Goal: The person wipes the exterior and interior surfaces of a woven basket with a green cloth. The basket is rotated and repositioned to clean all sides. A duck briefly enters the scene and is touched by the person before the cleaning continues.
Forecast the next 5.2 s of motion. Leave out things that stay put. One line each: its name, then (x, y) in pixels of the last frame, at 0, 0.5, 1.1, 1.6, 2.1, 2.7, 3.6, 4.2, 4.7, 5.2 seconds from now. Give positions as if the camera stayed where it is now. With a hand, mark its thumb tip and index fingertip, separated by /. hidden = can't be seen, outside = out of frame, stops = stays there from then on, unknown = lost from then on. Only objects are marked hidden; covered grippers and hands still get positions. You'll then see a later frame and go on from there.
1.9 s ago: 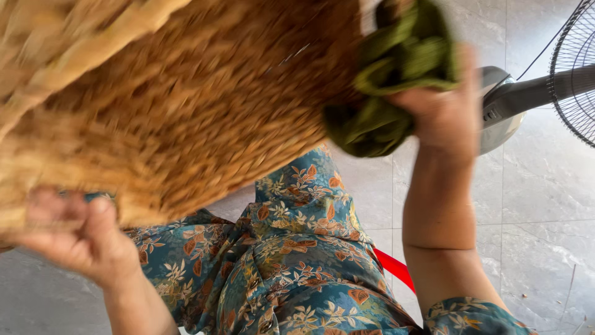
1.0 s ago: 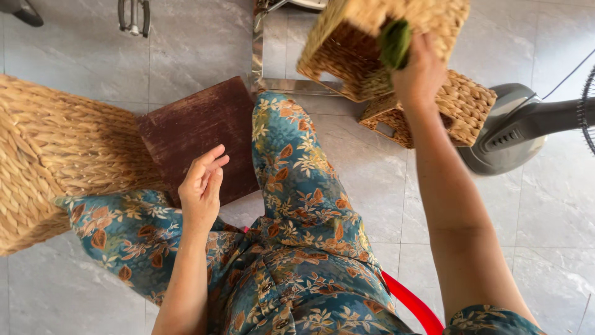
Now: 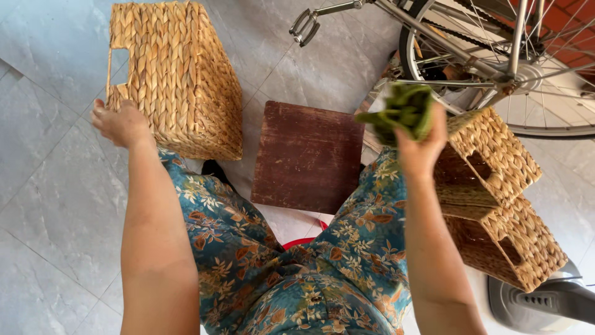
green cloth: (402, 112) (354, 136) (354, 133) (373, 123) (393, 112) (432, 132) (342, 151) (322, 127) (332, 140) (430, 144)
large woven basket: (175, 82) (189, 84) (208, 79) (221, 82) (277, 109) (304, 143) (170, 120) (89, 129) (130, 124) (286, 137)
dark red wooden stool: (309, 156) (309, 156) (309, 156) (309, 156) (309, 156) (314, 147) (321, 136) (280, 119) (301, 114) hidden
left hand: (126, 105)/(97, 102) (132, 98)/(136, 112) (154, 77)/(162, 98) (148, 82)/(151, 106) (213, 124)/(197, 136) (225, 152)/(195, 168) (3, 201)/(14, 233) outside outside/(11, 268) (163, 156)/(156, 186)
right hand: (395, 125)/(412, 113) (355, 126)/(363, 108) (356, 122)/(364, 106) (380, 106)/(386, 96) (394, 112)/(393, 105) (417, 135)/(406, 129) (333, 144)/(340, 132) (287, 137)/(283, 119) (309, 168)/(301, 154) (432, 140)/(438, 127)

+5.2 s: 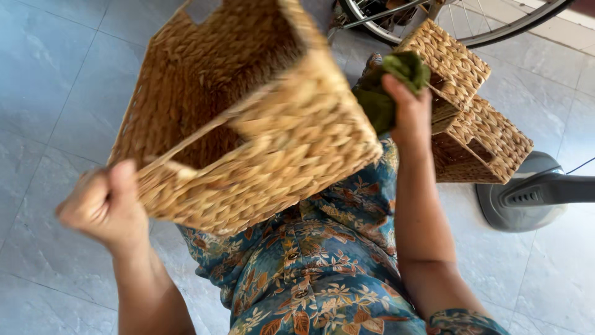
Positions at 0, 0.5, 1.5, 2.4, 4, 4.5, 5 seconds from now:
green cloth: (389, 88) (529, 108) (329, 136) (358, 141) (324, 176) (326, 175) (370, 71)
large woven basket: (246, 116) (297, 111) (285, 113) (291, 111) (283, 120) (287, 117) (288, 105)
left hand: (121, 161)/(126, 193) (210, 90)/(180, 125) (162, 72)/(200, 82) (206, 81)/(215, 81) unknown
right hand: (389, 83)/(393, 69) outside (299, 158)/(292, 129) (363, 149)/(356, 119) (329, 184)/(328, 172) (332, 182)/(330, 170) (368, 102)/(387, 66)

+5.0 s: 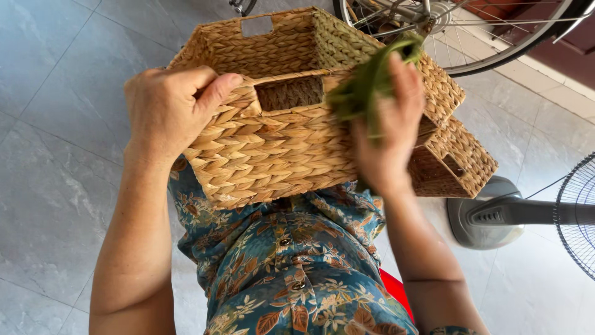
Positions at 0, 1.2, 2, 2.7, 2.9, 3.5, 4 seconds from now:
green cloth: (370, 84) (232, 153) (234, 142) (310, 148) (265, 173) (357, 163) (314, 160)
large woven basket: (288, 107) (292, 107) (292, 112) (286, 115) (288, 111) (289, 119) (289, 118)
left hand: (234, 81)/(214, 98) (186, 62)/(215, 84) (202, 69)/(218, 84) (187, 58)/(201, 77) (193, 61)/(203, 79) (196, 59)/(206, 76) (185, 53)/(194, 65)
right hand: (365, 113)/(387, 81) (205, 174)/(171, 147) (228, 171)/(199, 146) (283, 180)/(275, 153) (239, 201)/(213, 182) (344, 188)/(332, 177) (280, 192)/(270, 169)

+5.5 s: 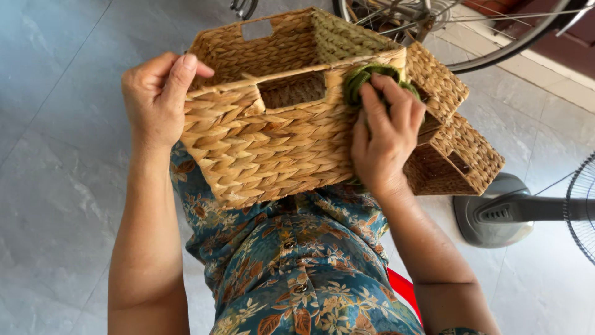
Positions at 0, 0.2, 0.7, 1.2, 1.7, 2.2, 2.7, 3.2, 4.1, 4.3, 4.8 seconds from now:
green cloth: (374, 86) (373, 111) (304, 137) (289, 143) (394, 127) (376, 125) (254, 176) (316, 161) (247, 169) (304, 165) (295, 145)
large woven basket: (293, 104) (289, 104) (291, 101) (294, 103) (269, 110) (277, 112) (286, 115) (296, 118) (292, 104) (294, 104) (302, 107)
left hand: (192, 54)/(205, 70) (187, 57)/(202, 74) (181, 54)/(199, 72) (191, 56)/(204, 72) (157, 65)/(174, 78) unknown
right hand: (366, 112)/(363, 87) (330, 137)/(319, 112) (274, 162)/(252, 144) (279, 181)/(258, 163) (384, 136)/(401, 108) (359, 160)/(372, 130) (225, 206)/(210, 186) (312, 197)/(293, 183) (240, 194)/(213, 177) (311, 173)/(282, 154) (289, 176)/(262, 148)

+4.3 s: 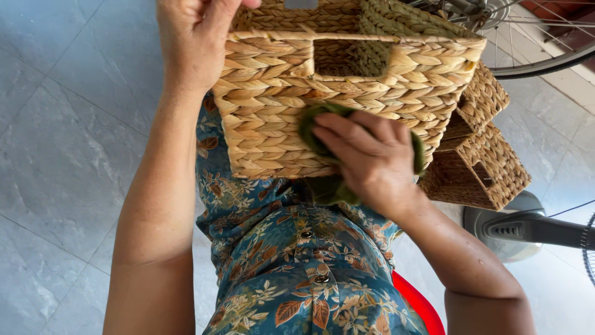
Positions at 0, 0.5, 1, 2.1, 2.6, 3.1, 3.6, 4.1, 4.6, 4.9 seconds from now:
green cloth: (339, 144) (336, 121) (372, 130) (414, 139) (385, 134) (269, 140) (308, 159) (249, 101) (345, 151) (288, 153)
large woven basket: (342, 79) (350, 84) (344, 82) (343, 83) (346, 88) (329, 88) (335, 81) (344, 87) (340, 89) (337, 91)
left hand: outside outside/(254, 5) outside/(244, 15) outside/(251, 10) outside/(254, 10) outside/(238, 8) outside/(254, 16) outside/(251, 12) (239, 1)/(251, 13) outside/(244, 6)
right hand: (343, 154)/(320, 129) (322, 153)/(304, 117) (354, 150)/(344, 114) (441, 114)/(443, 78) (367, 172)/(403, 135) (257, 165)/(239, 145) (309, 167)/(296, 157) (260, 134)/(238, 99) (364, 173)/(356, 154) (284, 183)/(265, 167)

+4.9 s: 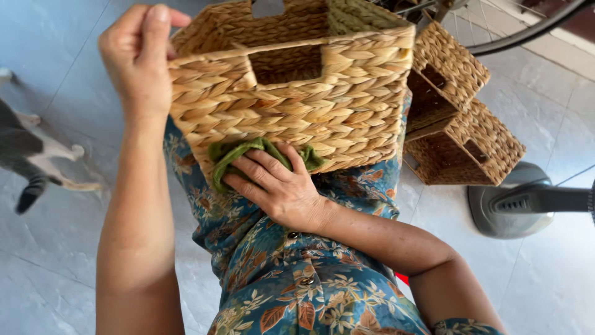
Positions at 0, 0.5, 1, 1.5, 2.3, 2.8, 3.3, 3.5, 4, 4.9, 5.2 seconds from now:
green cloth: (256, 156) (394, 135) (367, 133) (414, 133) (421, 103) (418, 138) (336, 85) (207, 93) (370, 74) (206, 149) (309, 131)
large woven basket: (293, 86) (296, 88) (261, 83) (263, 84) (296, 87) (283, 109) (283, 95) (296, 93) (289, 92) (295, 93) (293, 99)
left hand: (160, 5)/(180, 20) (197, 15)/(205, 31) (399, 61)/(379, 54) outside/(185, 22) (132, 37)/(160, 69) (92, 71)/(135, 96) (150, 60)/(165, 62) (151, 56)/(165, 66) (158, 55)/(166, 64) (158, 51)/(166, 65) (162, 54)/(169, 71)
right hand: (259, 186)/(235, 174) (408, 148)/(409, 134) (374, 138)/(376, 118) (441, 125)/(439, 105) (454, 69)/(447, 57) (435, 121)/(426, 115) (344, 99)/(359, 65) (205, 150)/(172, 113) (380, 75)/(362, 57) (219, 190)/(195, 181) (313, 157)/(300, 146)

